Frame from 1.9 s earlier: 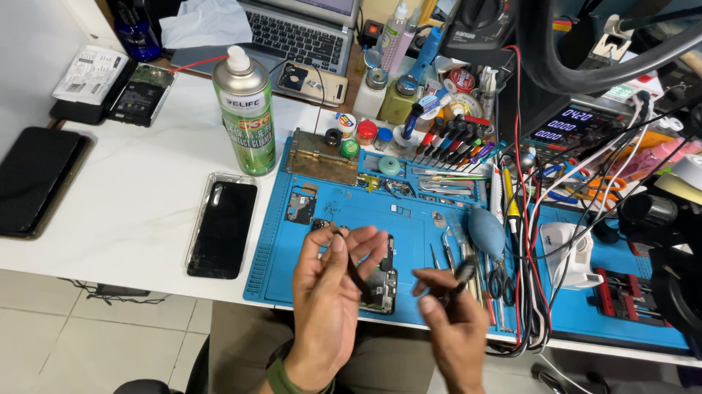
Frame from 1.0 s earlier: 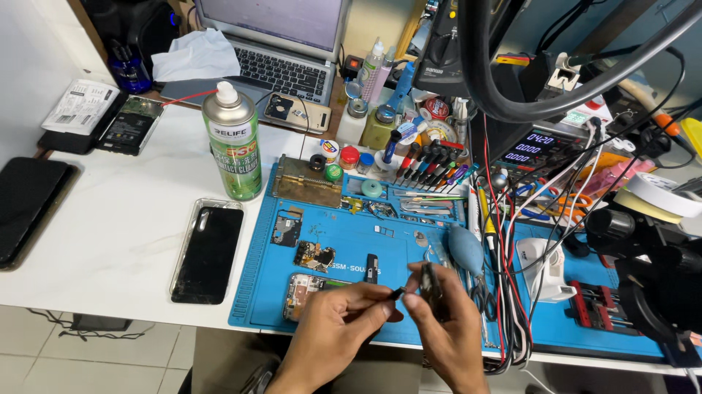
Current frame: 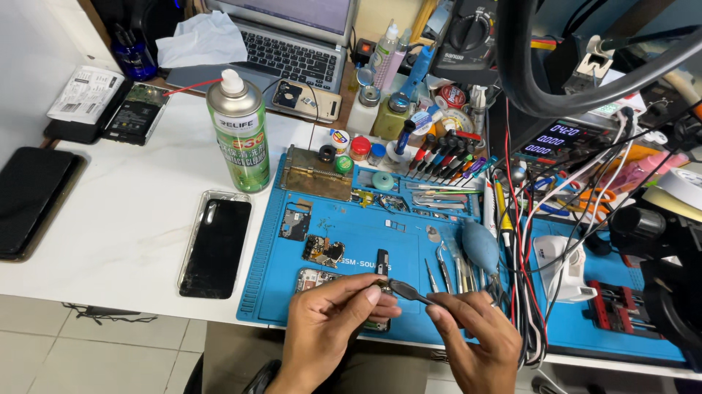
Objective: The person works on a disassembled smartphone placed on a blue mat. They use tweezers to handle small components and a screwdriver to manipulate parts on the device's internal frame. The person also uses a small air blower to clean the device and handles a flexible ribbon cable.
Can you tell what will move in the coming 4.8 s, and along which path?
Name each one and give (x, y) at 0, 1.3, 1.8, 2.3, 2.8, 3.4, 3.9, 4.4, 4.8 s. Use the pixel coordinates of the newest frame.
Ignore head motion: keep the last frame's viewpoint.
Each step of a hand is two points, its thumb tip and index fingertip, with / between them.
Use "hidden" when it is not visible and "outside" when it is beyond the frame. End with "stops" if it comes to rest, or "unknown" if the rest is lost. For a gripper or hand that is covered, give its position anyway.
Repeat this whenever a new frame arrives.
flexible ribbon cable: (383, 287) (367, 313) stops
small black cleaning brush: (422, 299) (519, 304) hidden hidden hidden hidden hidden hidden hidden
left hand: (375, 292)/(387, 280) (352, 316)/(368, 291) (366, 303)/(379, 291) (356, 296)/(373, 292) (357, 294)/(373, 293) (357, 293)/(374, 291) (363, 295)/(371, 298) (352, 298)/(374, 294) (351, 298)/(374, 292)
right hand: (429, 308)/(430, 298) (507, 293)/(517, 282) (418, 307)/(416, 293) (391, 320)/(388, 304) (386, 320)/(383, 300) (387, 319)/(385, 305) (390, 315)/(383, 306) (385, 317)/(383, 299) (383, 315)/(382, 297)

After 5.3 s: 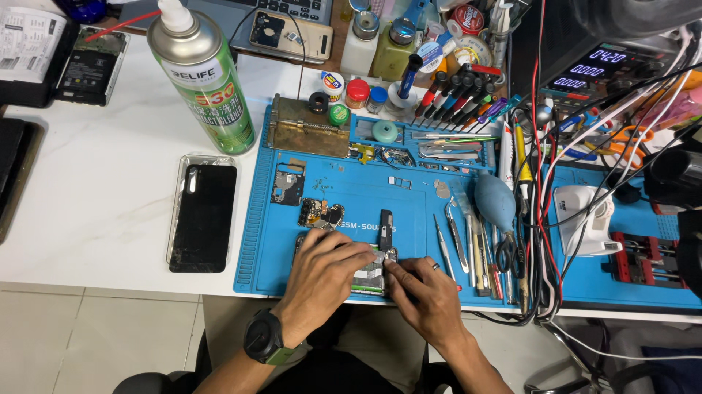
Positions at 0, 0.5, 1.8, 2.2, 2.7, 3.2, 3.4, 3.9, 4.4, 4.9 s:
black phone speaker module: (386, 229) (386, 229) (386, 229) (386, 229) (386, 229) (386, 229) (386, 229) (386, 229) (394, 229) (396, 269)
left hand: (349, 262)/(374, 253) (351, 262)/(375, 254) (350, 260)/(374, 252) (351, 265)/(374, 252) (378, 292)/(386, 270) (385, 312)/(384, 272) (384, 311)/(383, 272) (411, 322)/(385, 262) (411, 305)/(388, 260) (399, 312)/(385, 265)
right hand: (390, 276)/(387, 259) (393, 279)/(391, 266) (390, 275)/(387, 261) (389, 275)/(388, 261) (389, 274)/(387, 262) (388, 276)/(387, 258) (388, 280)/(385, 263) (409, 262)/(407, 239) (387, 245)/(392, 192) (407, 267)/(408, 247)

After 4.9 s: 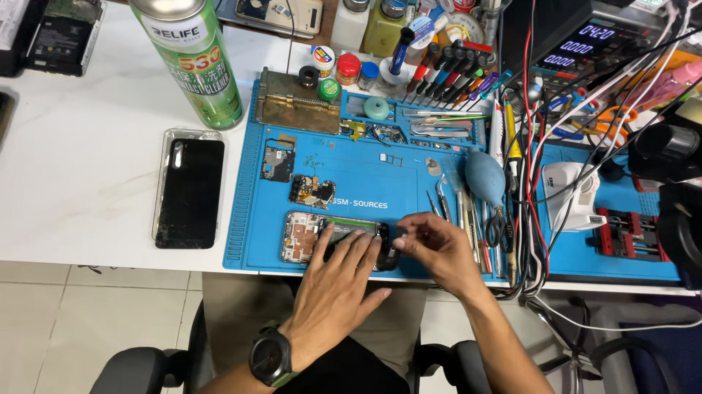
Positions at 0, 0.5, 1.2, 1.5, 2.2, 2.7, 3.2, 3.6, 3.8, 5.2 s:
black phone speaker module: (387, 245) (381, 246) (382, 249) (381, 249) (381, 248) (382, 245) (381, 242) (373, 243) stops
silver screwdriver with red cap: (432, 206) (432, 206) (432, 206) (432, 206) (432, 206) (432, 206) (432, 206) (449, 234) (447, 222) (379, 138)
left hand: (390, 287)/(376, 241) (362, 295)/(370, 277) (367, 287)/(378, 274) (371, 288)/(382, 271) (374, 294)/(383, 266) (386, 292)/(386, 264) (384, 285)/(381, 258) (376, 273)/(378, 233) (377, 266)/(369, 235) (360, 259)/(373, 231)
right hand: (398, 243)/(399, 224) (381, 243)/(382, 225) (382, 249)/(383, 226) (384, 253)/(381, 225) (388, 257)/(383, 235) (393, 250)/(385, 229) (390, 243)/(383, 230) (429, 227)/(422, 217) (436, 230)/(444, 224) (389, 130)/(396, 133)

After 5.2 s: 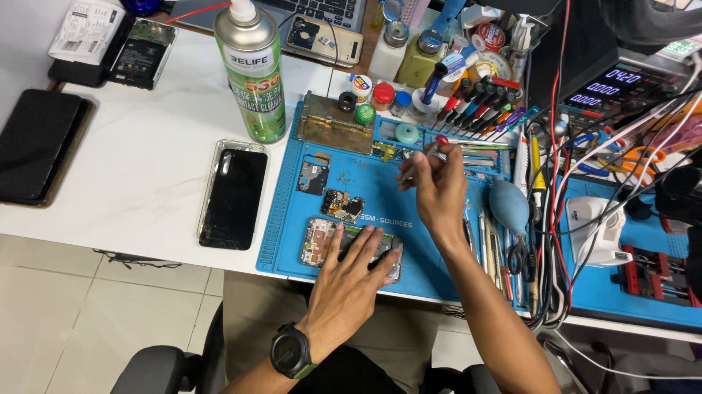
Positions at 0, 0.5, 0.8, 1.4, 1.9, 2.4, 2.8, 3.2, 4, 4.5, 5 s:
silver screwdriver with red cap: (420, 162) (382, 152) (382, 153) (453, 230) (459, 236) (435, 242) (421, 250) (429, 251) (426, 252) (438, 246) (434, 238)
right hand: (421, 155)/(427, 158) (381, 148)/(410, 124) (380, 151)/(407, 127) (450, 231)/(486, 209) (442, 238)/(479, 216) (421, 255)/(449, 231) (415, 253)/(419, 239) (414, 255)/(404, 221) (416, 253)/(404, 220) (414, 253)/(407, 213) (414, 234)/(412, 192)

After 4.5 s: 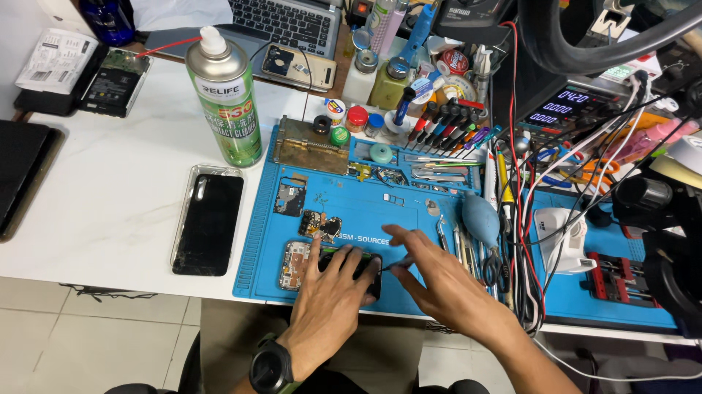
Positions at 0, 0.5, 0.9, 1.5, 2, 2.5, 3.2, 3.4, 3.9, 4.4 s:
silver screwdriver with red cap: (404, 263) (402, 258) (364, 168) (362, 173) (363, 176) (363, 179) (423, 247) (423, 257) stops
right hand: (393, 271)/(385, 232) (392, 252)/(389, 211) (367, 155)/(381, 138) (366, 159)/(378, 142) (364, 163)/(375, 146) (368, 164)/(377, 147) (434, 238)/(453, 221) (434, 251)/(453, 235) (428, 253)/(446, 235) (427, 252)/(445, 234)

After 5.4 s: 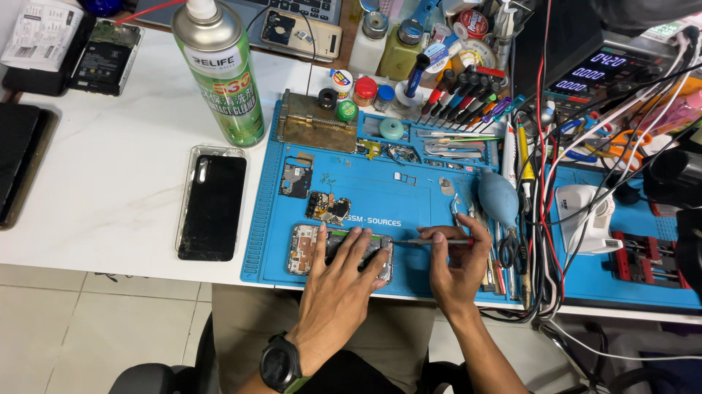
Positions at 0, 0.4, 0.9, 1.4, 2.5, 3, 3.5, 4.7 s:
silver screwdriver with red cap: (430, 242) (429, 238) (428, 242) (431, 235) (423, 234) (404, 227) (400, 233) (407, 228)
left hand: (376, 280)/(386, 249) (378, 279)/(387, 248) (375, 280)/(386, 248) (384, 280)/(388, 241) (381, 279)/(386, 247) (417, 334)/(397, 268) (409, 336)/(396, 273) (409, 336)/(398, 278)
right hand: (439, 236)/(458, 218) (438, 235)/(458, 217) (431, 236)/(448, 216) (432, 230)/(447, 208) (418, 233)/(429, 208) (396, 227)/(398, 211) (397, 224)/(397, 210) (404, 233)/(391, 195)

